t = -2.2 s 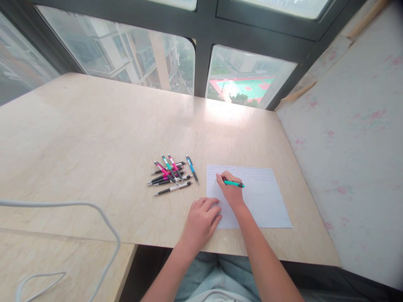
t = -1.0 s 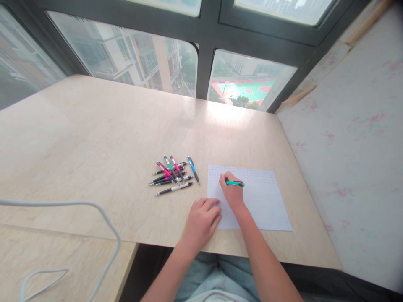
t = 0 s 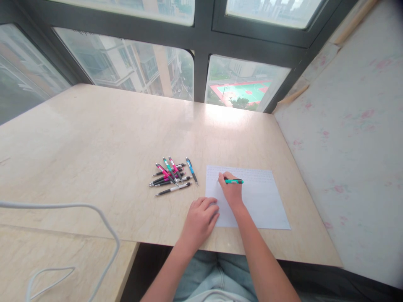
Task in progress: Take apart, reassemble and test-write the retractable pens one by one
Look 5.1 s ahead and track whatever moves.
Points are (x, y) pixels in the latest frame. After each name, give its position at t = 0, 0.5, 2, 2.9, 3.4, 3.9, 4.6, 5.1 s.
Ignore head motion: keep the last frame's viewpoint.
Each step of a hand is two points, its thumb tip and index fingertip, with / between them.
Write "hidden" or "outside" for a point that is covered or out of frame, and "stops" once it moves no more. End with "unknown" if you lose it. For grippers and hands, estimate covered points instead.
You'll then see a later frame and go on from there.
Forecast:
green retractable pen: (232, 180) (243, 179) (256, 200) (254, 201) (253, 201) (253, 202) (250, 202) (248, 204)
left hand: (216, 214)/(220, 213) (216, 214)/(220, 212) (229, 219)/(235, 213) (231, 225)/(233, 223) (230, 224)/(234, 221) (228, 219)/(232, 216) stops
right hand: (220, 174)/(224, 185) (230, 172)/(229, 175) (252, 195)/(261, 180) (249, 196)/(258, 181) (248, 197)/(257, 182) (249, 197)/(259, 182) (249, 195)/(250, 183) (248, 196)/(247, 186)

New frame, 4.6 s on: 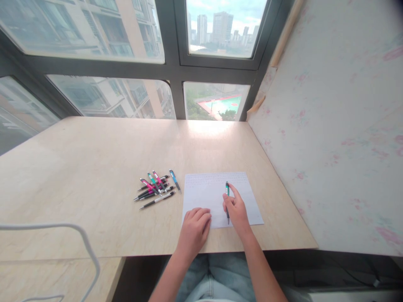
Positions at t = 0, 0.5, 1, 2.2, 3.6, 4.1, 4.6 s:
green retractable pen: (228, 201) (227, 204) (229, 203) (255, 192) (280, 196) (287, 195) (288, 194)
right hand: (224, 194)/(228, 185) (225, 196)/(226, 187) (227, 197)/(230, 188) (255, 194)/(254, 191) (282, 199)/(284, 201) (289, 199)/(292, 199) (291, 198)/(293, 197)

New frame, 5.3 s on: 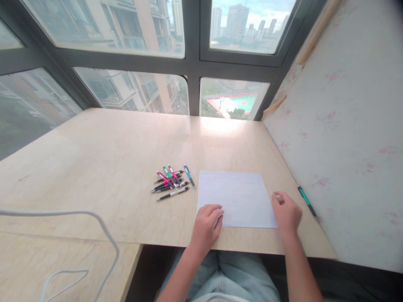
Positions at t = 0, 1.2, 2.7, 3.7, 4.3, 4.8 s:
blue retractable pen: (190, 176) (213, 186) (214, 203) (216, 208) stops
left hand: (220, 217)/(226, 215) (206, 206)/(206, 203) (215, 203)/(217, 204) (218, 210)/(220, 207) (216, 209)/(219, 207) (219, 211)/(221, 208)
right hand: (276, 196)/(275, 195) (226, 190)/(225, 190) (232, 206)/(231, 213) (235, 202)/(236, 217) (234, 206)/(239, 221) (233, 205)/(234, 223)

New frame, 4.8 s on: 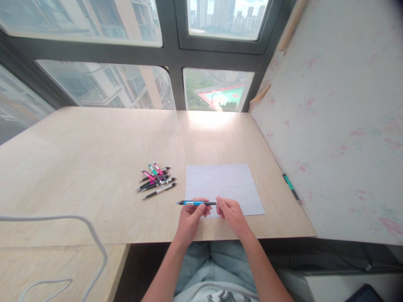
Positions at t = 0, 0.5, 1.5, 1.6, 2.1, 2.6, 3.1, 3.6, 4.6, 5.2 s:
small metal pen tip cone: hidden hidden hidden hidden (216, 201) (224, 196) (215, 182) (211, 182) stops
black pen grip sleeve: hidden hidden hidden hidden hidden hidden hidden hidden (208, 201) (222, 197)
left hand: (204, 206)/(207, 202) (204, 204)/(207, 203) (204, 204)/(205, 201) (205, 204)/(206, 201) (203, 205)/(204, 201) (201, 201)/(203, 199) (200, 201)/(201, 198) (200, 201)/(201, 198) (202, 201)/(204, 200) (199, 200)/(200, 197)
right hand: (218, 198)/(220, 216) (216, 200)/(219, 214) (216, 202)/(213, 203) (217, 201)/(214, 204) (217, 201)/(215, 204) (224, 194)/(222, 196) (218, 184)/(214, 185) (216, 185)/(212, 183) (214, 202)/(212, 202) (227, 200)/(225, 199)

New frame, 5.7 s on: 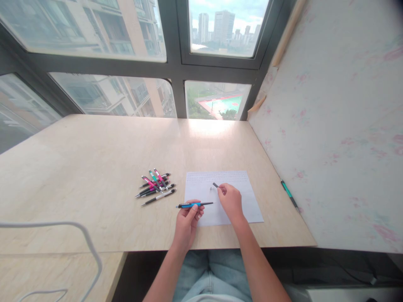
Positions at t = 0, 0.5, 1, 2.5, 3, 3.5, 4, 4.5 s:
black lower pen barrel: (207, 204) (211, 207) (214, 209) (213, 208) (214, 209) (220, 206) (231, 200) (220, 188)
right hand: (220, 189)/(218, 190) (217, 200)/(213, 211) (212, 213)/(211, 208) (217, 206)/(215, 216) (217, 205)/(214, 216) (222, 208)/(219, 206) (232, 204)/(231, 201) (223, 190)/(221, 189)

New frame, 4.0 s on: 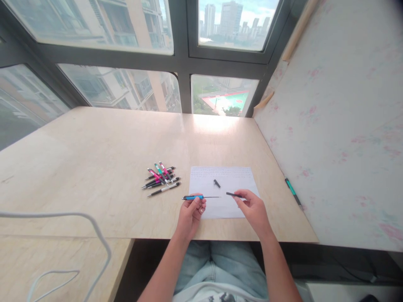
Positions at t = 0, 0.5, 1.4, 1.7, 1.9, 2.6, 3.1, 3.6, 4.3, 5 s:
black lower pen barrel: (235, 195) (224, 183) (219, 185) stops
thin pen ink refill: (212, 197) (213, 198) (216, 200) (216, 201) (216, 200) (214, 197) (218, 204) (233, 190) (225, 186) (224, 186)
left hand: (199, 199)/(201, 196) (201, 200)/(202, 197) (206, 202)/(207, 199) stops
right hand: (236, 198)/(234, 195) (226, 185)/(224, 184) (221, 201)/(219, 204) (221, 204)/(218, 205) (223, 202)/(221, 207) (225, 185)/(223, 183) (223, 206)/(220, 208) (240, 197)/(237, 197) (231, 192)/(228, 190) (229, 194)/(225, 191)

